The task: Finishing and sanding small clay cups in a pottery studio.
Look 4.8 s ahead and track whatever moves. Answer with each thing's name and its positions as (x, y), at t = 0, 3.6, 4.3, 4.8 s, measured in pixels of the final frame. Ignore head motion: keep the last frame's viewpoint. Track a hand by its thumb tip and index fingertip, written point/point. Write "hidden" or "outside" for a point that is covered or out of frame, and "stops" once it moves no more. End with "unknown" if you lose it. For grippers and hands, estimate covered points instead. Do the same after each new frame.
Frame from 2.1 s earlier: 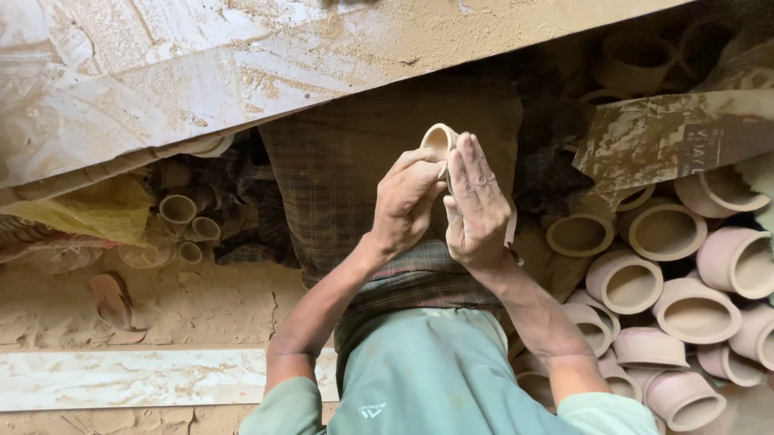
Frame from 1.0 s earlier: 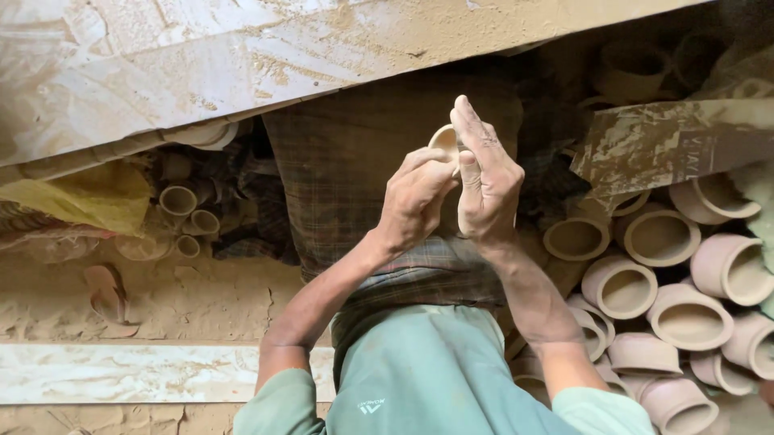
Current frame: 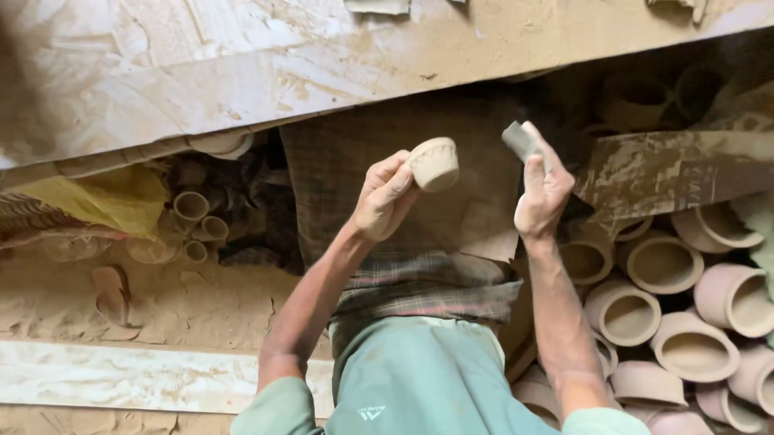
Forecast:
small ribbed clay cup: hidden hidden (394, 30) (433, 161)
folded grey-green sandpaper: (520, 141) (459, 178) (468, 175) (476, 168)
right hand: (536, 152)/(527, 128) (470, 191)/(459, 168) (478, 184)/(465, 163) (488, 178)/(475, 154)

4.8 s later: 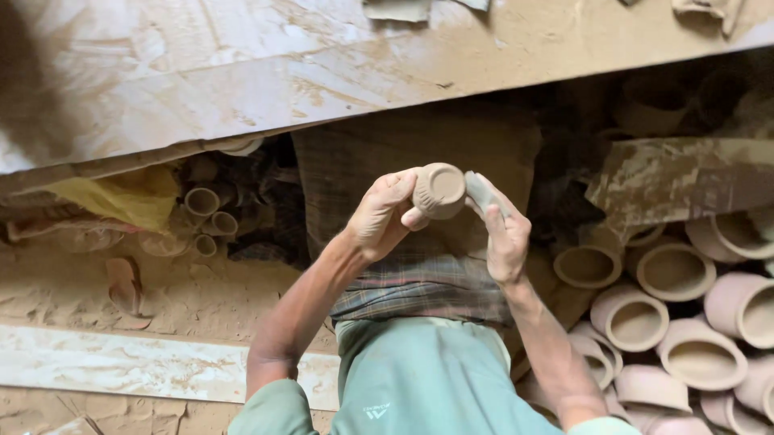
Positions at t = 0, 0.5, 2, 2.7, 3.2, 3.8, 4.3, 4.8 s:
small ribbed clay cup: (439, 191) (424, 202) (427, 191) (462, 215) (454, 223) (426, 228) (419, 242) (395, 229)
folded grey-green sandpaper: (480, 193) (490, 189) (468, 183) (469, 191) (473, 202) (478, 197) (324, 40) (345, 53)
left hand: (409, 176)/(443, 180) (397, 188)/(420, 200) (410, 206)/(430, 193) (460, 244)/(440, 184) (456, 255)/(446, 192) (408, 249)/(434, 202) (403, 269)/(426, 218) (385, 256)/(405, 207)
right hand: (492, 204)/(480, 178) (500, 202)/(486, 173) (484, 188)/(465, 164) (488, 198)/(462, 185) (487, 210)/(464, 190) (500, 192)/(480, 173) (327, 36)/outside (567, 102)/(578, 68)

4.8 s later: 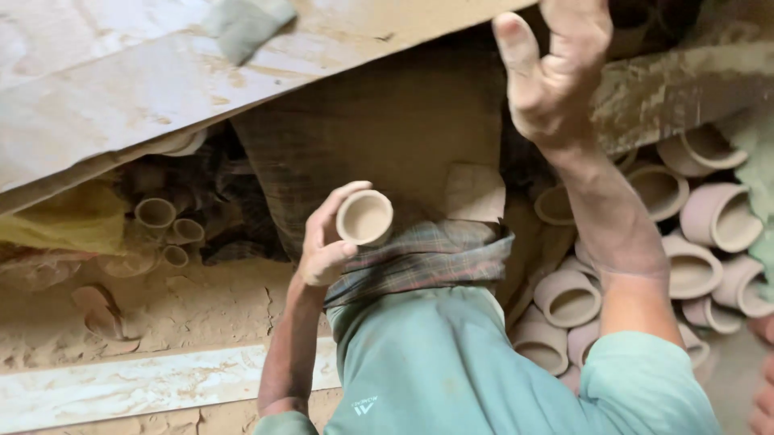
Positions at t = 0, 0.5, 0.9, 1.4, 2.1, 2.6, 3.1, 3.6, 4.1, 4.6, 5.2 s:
small ribbed clay cup: (364, 217) (376, 208) (374, 206) (378, 203) (435, 189) (443, 198) (432, 207) (467, 195) (465, 194) (442, 185) (477, 184)
pinkish sandpaper sheet: (474, 193) (474, 193) (594, 119) (581, 146) (482, 181) (492, 188) (485, 187) (490, 188) (493, 186) (490, 186) (501, 184)
left hand: (358, 251)/(370, 189) (367, 239)/(374, 179) (367, 237)/(374, 176) (373, 235)/(377, 173) (427, 213)/(436, 159) (433, 217)/(452, 175) (447, 237)/(429, 171) (466, 227)/(455, 166) (463, 219)/(444, 166) (445, 198)/(442, 161) (448, 207)/(441, 166)
right hand: (523, 38)/outside (488, 197)/(500, 193) (594, 148)/(602, 148) (539, 160)/(553, 146) (514, 176)/(494, 151) (515, 160)/(487, 151) (481, 148)/(477, 149) (468, 138)/(458, 144) (470, 141)/(460, 149) (473, 144)/(465, 146) (479, 136)/(477, 144)

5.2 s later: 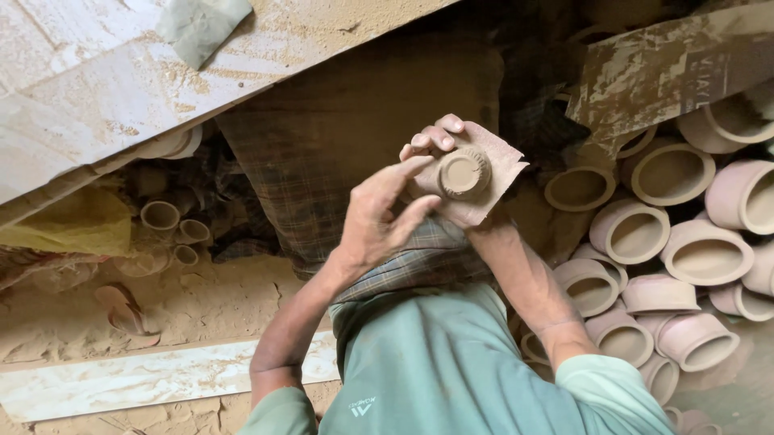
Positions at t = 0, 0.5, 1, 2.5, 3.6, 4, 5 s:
small ribbed clay cup: (463, 173) (456, 175) (456, 179) (446, 178) (432, 155) (407, 142) (434, 149)
pinkish sandpaper sheet: (484, 172) (486, 172) (486, 180) (468, 174) (466, 154) (461, 126) (460, 124)
left hand: (434, 198)/(424, 156) (439, 202)/(446, 150) (434, 204)/(443, 155) (447, 168)/(436, 143) (413, 134)/(432, 140) (399, 128)/(411, 123) (449, 156)/(415, 130)
right hand: (464, 122)/(460, 131) (460, 123)/(461, 136) (468, 134)/(463, 146) (451, 138)/(425, 136) (462, 100)/(438, 107) (483, 127)/(442, 118) (478, 142)/(438, 141)

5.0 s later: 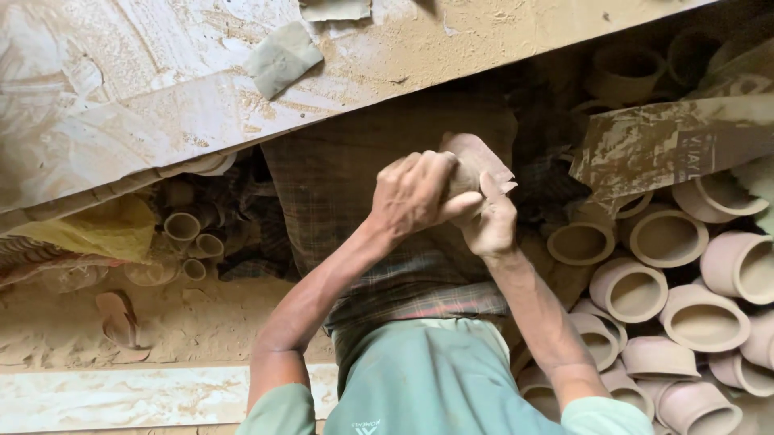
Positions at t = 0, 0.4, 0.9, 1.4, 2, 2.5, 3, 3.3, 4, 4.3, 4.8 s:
small ribbed clay cup: (460, 181) (459, 184) (448, 180) (454, 188) hidden hidden (464, 191) (466, 196) (470, 209) stops
pinkish sandpaper sheet: (479, 163) (485, 170) (478, 172) (483, 177) (470, 212) (467, 198) (484, 187) (485, 195) (488, 216) (475, 236) (493, 200)
left hand: (474, 189)/(443, 162) (480, 199)/(452, 161) (456, 173)/(444, 157) (468, 195)/(448, 162) (461, 183)/(456, 180) (461, 231)/(461, 193) (471, 199)/(457, 169) (469, 204)/(474, 199) (476, 224)/(474, 195) (472, 193)/(481, 191) (473, 226)/(474, 188)
right hand: (494, 180)/(457, 176) (529, 160)/(459, 146) (508, 167)/(450, 127) (499, 138)/(452, 126) (481, 183)/(454, 163) (501, 131)/(465, 152) (498, 147)/(462, 164) (459, 196)/(455, 190) (515, 163)/(471, 153) (458, 218)/(465, 201) (500, 185)/(464, 156)

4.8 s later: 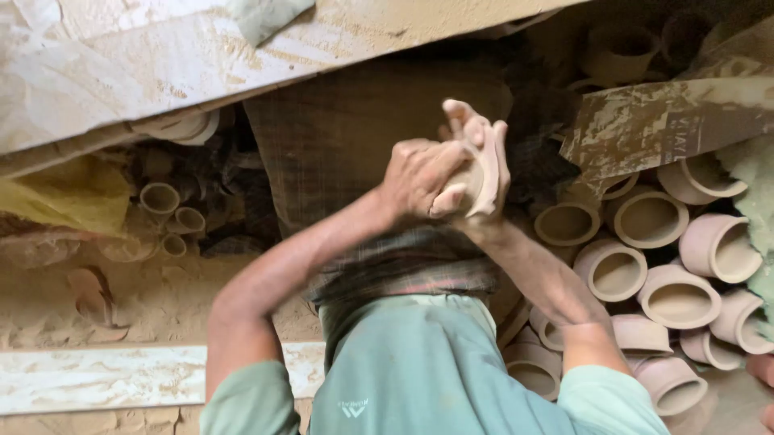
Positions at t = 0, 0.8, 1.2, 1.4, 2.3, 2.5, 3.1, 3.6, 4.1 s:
pinkish sandpaper sheet: (486, 173) (488, 166) (494, 173) (493, 172) (487, 166) (446, 203) (478, 168) (482, 164) (486, 162)
left hand: (464, 205)/(465, 167) (462, 195)/(450, 157) (474, 174)/(468, 152) (475, 186)/(478, 171) (476, 179)/(464, 153) (460, 173)/(460, 171) (462, 177)/(456, 154) (454, 163)/(445, 156) (475, 187)/(456, 150)
right hand: (494, 156)/(458, 128) (493, 115)/(469, 138) (507, 131)/(464, 138) (463, 182)/(460, 171) (493, 124)/(449, 129) (458, 166)/(453, 159) (494, 127)/(447, 126) (492, 142)/(449, 150) (479, 115)/(448, 130)

